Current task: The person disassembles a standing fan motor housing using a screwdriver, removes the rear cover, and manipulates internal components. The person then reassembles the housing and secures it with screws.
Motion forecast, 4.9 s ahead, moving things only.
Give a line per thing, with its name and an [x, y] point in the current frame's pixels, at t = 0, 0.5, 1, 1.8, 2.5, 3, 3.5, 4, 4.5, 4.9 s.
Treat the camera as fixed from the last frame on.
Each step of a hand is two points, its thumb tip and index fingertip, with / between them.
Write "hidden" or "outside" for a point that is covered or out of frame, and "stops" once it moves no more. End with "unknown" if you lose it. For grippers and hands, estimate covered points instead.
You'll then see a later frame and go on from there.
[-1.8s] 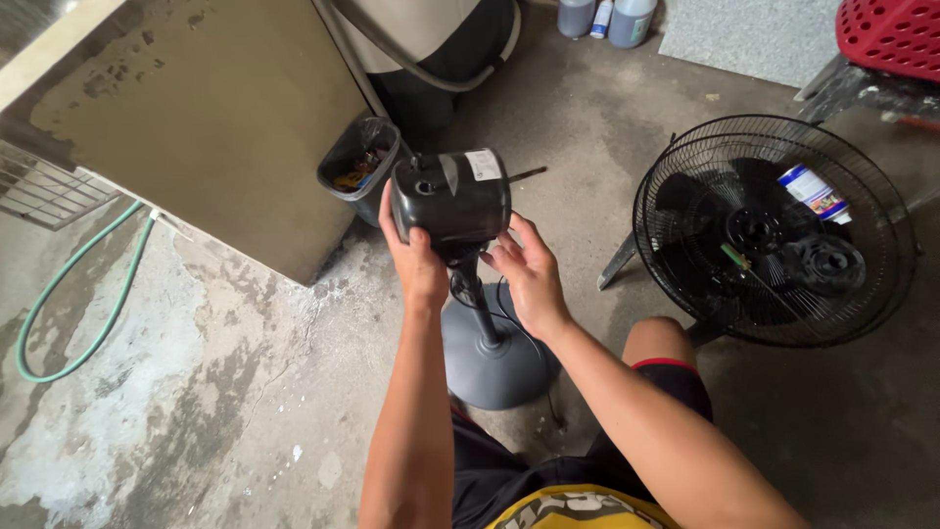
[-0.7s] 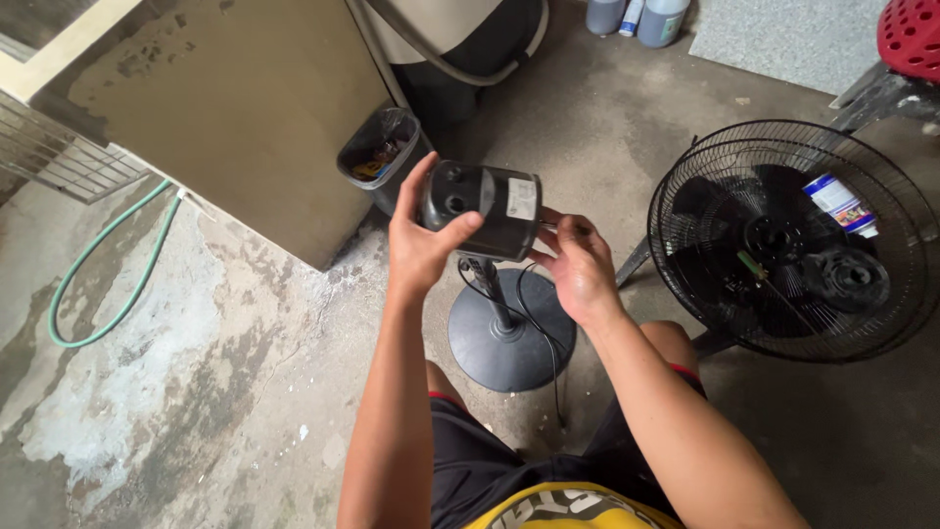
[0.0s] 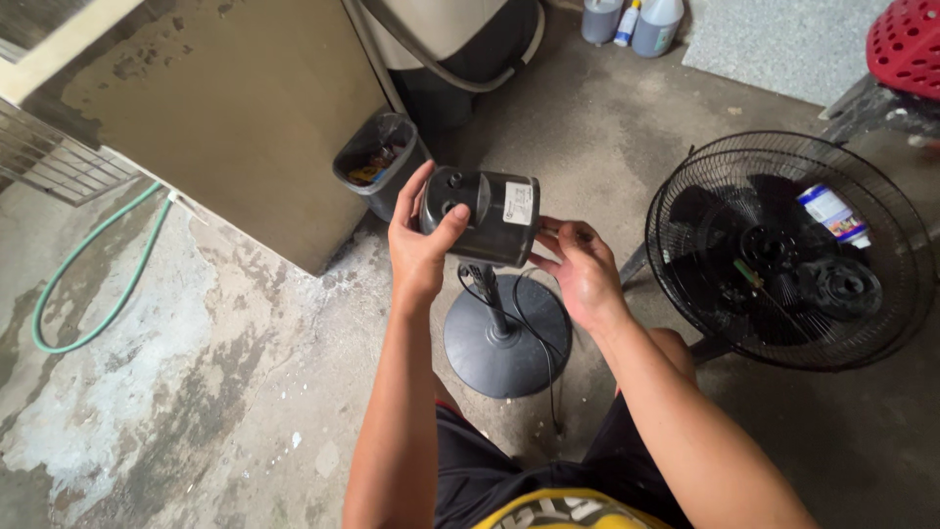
black standing fan with motor housing and round base: [482, 223] [472, 204] [513, 260] [504, 262] [536, 279] [536, 284] [533, 280] [526, 281] [491, 247] [495, 248]
small black oscillation knob: [454, 179] [454, 179] [454, 179] [455, 220] hidden hidden hidden hidden [457, 209] [460, 212]
left hand: [466, 210]/[432, 164] [434, 180]/[420, 138] [499, 266]/[473, 205] [500, 256]/[458, 201] [528, 238]/[491, 212] [523, 249]/[493, 225] [513, 241]/[479, 207] [517, 249]/[479, 208] [525, 250]/[463, 203] [530, 253]/[464, 203]
right hand: [568, 224]/[557, 228] [549, 225]/[532, 220] [596, 274]/[594, 253] [487, 215]/[481, 208] [491, 220]/[520, 217] [491, 217]/[527, 221] [488, 217]/[519, 229] [481, 229]/[506, 216] [500, 220]/[491, 208] [519, 222]/[493, 210]

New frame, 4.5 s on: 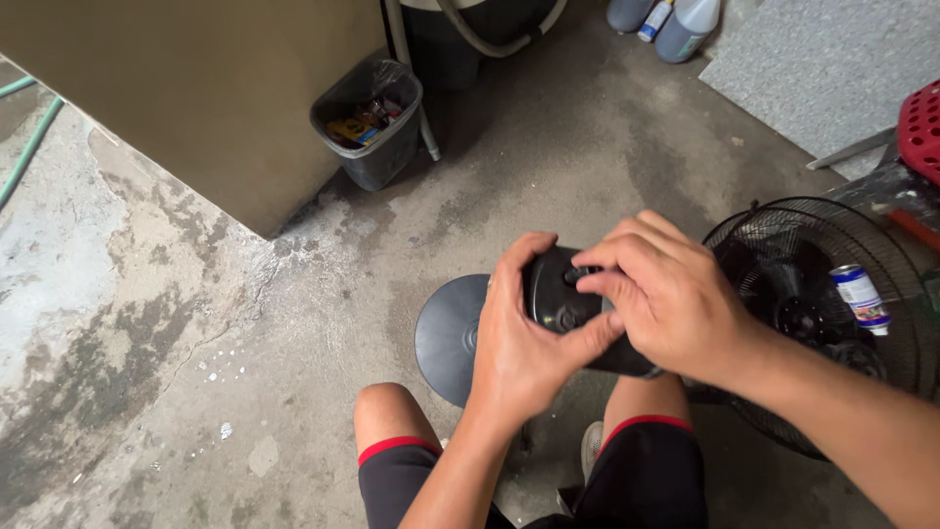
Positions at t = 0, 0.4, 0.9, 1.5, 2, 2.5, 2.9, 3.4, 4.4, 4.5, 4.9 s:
black standing fan with motor housing and round base: [576, 309] [581, 312] [584, 316] [593, 304] [577, 281] [576, 297] [598, 301] [606, 313] [596, 316] [594, 309] [593, 304]
green-handled screwdriver: [780, 369] [780, 369] [780, 369] [780, 369] [769, 347] outside [707, 378] [679, 359] [643, 337] [636, 336] [620, 339]
small black oscillation knob: [574, 275] [576, 278] [577, 284] hidden hidden [619, 290] [619, 290] [619, 290] [610, 289] hidden hidden
left hand: [622, 323]/[540, 239] [629, 329]/[544, 241] [629, 333]/[545, 244] [574, 276]/[562, 247] [508, 225]/[544, 213] [524, 238]/[555, 215] [539, 258]/[568, 239] [583, 312]/[583, 244] [564, 274]/[595, 244] [585, 250]/[595, 241] [582, 234]/[588, 243]
right hand: [594, 277]/[590, 263] [615, 284]/[593, 266] [614, 283]/[597, 268] outside [763, 354]/[762, 352] [899, 418]/[904, 385] [728, 439]/[709, 375] [726, 392]/[684, 342] [685, 381]/[655, 338] [678, 391]/[652, 343] [636, 408]/[635, 350]

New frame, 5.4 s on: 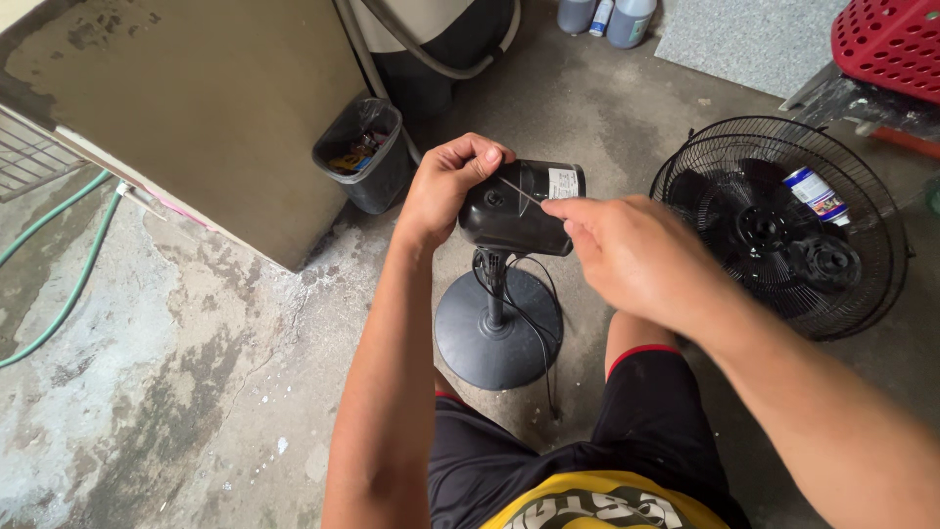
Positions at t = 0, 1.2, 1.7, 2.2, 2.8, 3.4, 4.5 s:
green-handled screwdriver: [535, 201] [540, 191] [530, 214] [528, 196] [521, 220] [529, 208] [533, 221]
left hand: [497, 151]/[503, 161] [497, 153]/[505, 156] [489, 147]/[499, 151] [493, 150]/[501, 154] [492, 151]/[499, 155] [453, 161]/[489, 149] [485, 196]/[472, 149]
right hand: [572, 226]/[551, 203] [583, 204]/[559, 191] [561, 263]/[543, 228] [560, 215]/[542, 202] [546, 289]/[534, 231] [570, 240]/[550, 210] [564, 260]/[547, 232]

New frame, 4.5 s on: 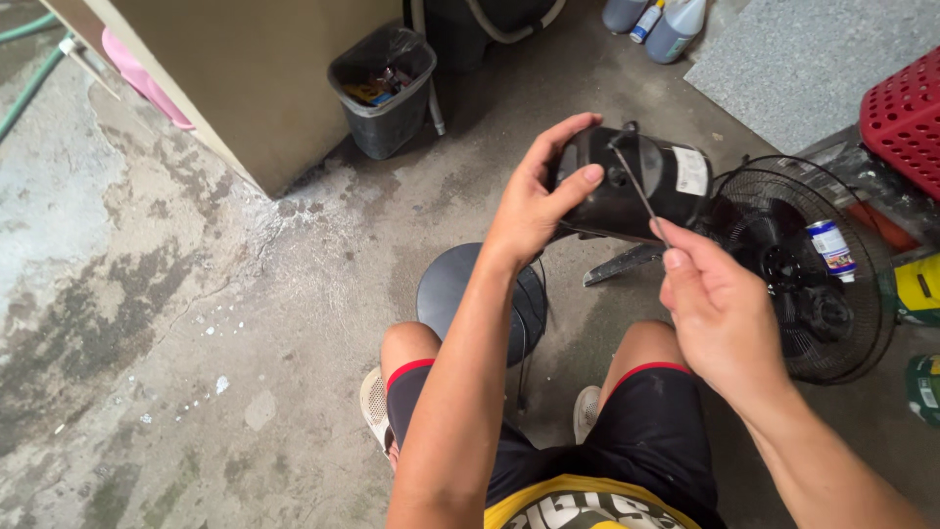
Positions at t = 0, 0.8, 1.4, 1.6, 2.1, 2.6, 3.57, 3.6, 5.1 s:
black standing fan with motor housing and round base: [634, 188] [652, 199] [630, 193] [628, 193] [626, 191] [613, 191] [625, 196] [626, 197] [623, 223]
green-handled screwdriver: [649, 212] [672, 219] [657, 207] [655, 205] [689, 188] [666, 175] [671, 168] [672, 168] [771, 329]
left hand: [598, 174]/[591, 121] [646, 143]/[649, 121] [618, 134]/[617, 139] [615, 133]/[621, 141] [629, 122]/[633, 142] [608, 122]/[612, 141] [616, 131]/[619, 116] [615, 131]/[621, 117] [612, 254]/[578, 158]
right hand: [669, 259]/[651, 227] [687, 258]/[669, 228] [668, 256]/[657, 220] [665, 256]/[654, 221] [705, 224]/[689, 207] [681, 193]/[641, 177] [689, 187]/[662, 175] [689, 185]/[661, 173] [771, 343]/[775, 343]

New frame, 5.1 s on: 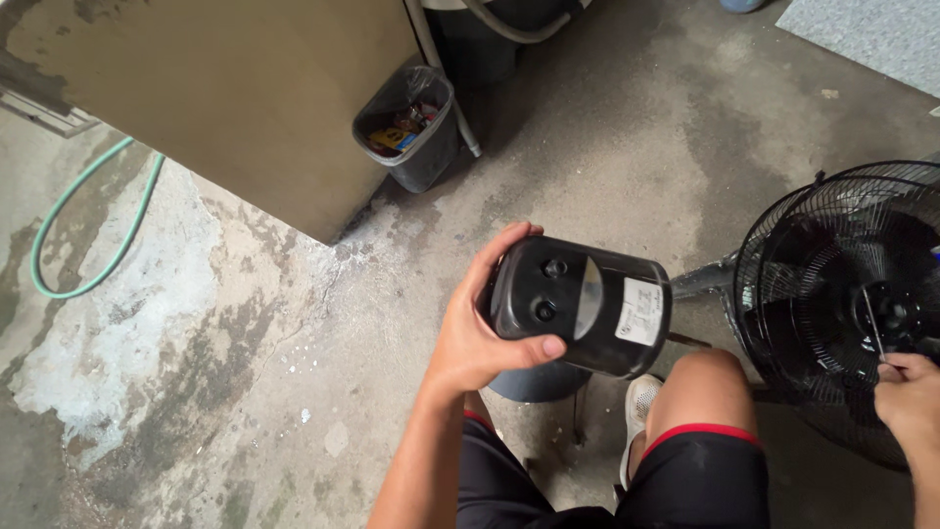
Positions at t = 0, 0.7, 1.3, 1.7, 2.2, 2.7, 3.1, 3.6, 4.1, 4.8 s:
black standing fan with motor housing and round base: [579, 309] [575, 279] [538, 260] [498, 239] [522, 250] [531, 250] [523, 257] [518, 256] [513, 264] [621, 128]
left hand: [561, 353]/[526, 232] [563, 316]/[521, 202] [510, 267]/[489, 173] [463, 248]/[449, 161] [498, 265]/[480, 160] [507, 269]/[507, 164] [495, 279]/[500, 169] [484, 287]/[450, 171] [541, 328]/[531, 272] [640, 212]/[582, 170]
right hand: [880, 359]/[887, 357] [590, 347]/[648, 224] [618, 291]/[613, 281] [572, 270]/[572, 271] [608, 291]/[614, 287] [602, 287]/[601, 282] [594, 318]/[602, 297] [512, 318]/[519, 172] [517, 328]/[506, 198] [597, 187]/[637, 71]

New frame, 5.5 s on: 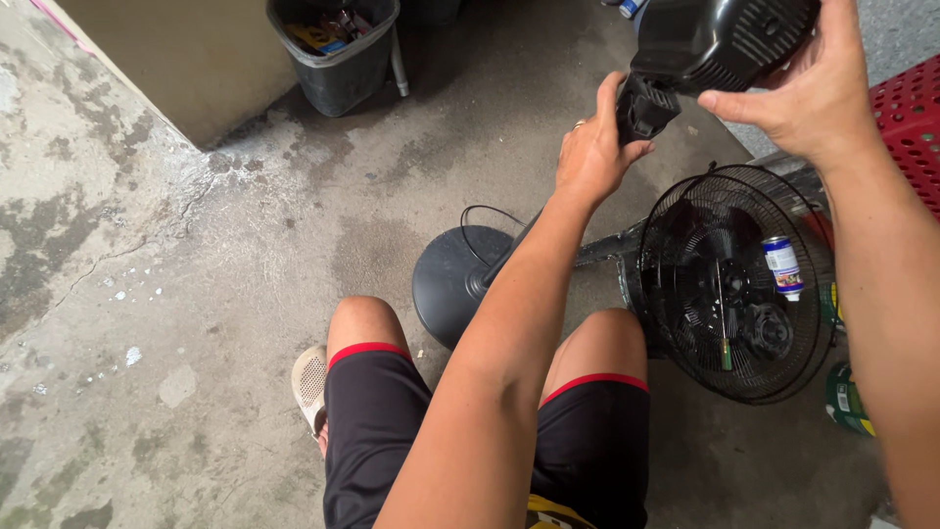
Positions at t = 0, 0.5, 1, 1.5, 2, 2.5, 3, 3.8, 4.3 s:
black standing fan with motor housing and round base: [712, 41] [649, 69] [531, 142] [509, 153] [490, 124] [478, 150] [496, 164] [489, 184] [481, 181]
left hand: [651, 149]/[616, 72] [600, 175]/[573, 74] [511, 221]/[505, 189] [471, 213]/[468, 181] [481, 186]/[417, 115] [478, 221]/[393, 180] [514, 248]/[408, 155] [459, 129]/[427, 99] [454, 132]/[421, 97]
right hand: [707, 103]/outside [640, 156]/[720, 7] [553, 231]/[658, 138] [631, 170]/[617, 166] [557, 236]/[550, 230] [557, 213]/[534, 119] [564, 237]/[505, 68] [526, 112]/[488, 84] [502, 123]/[476, 69]

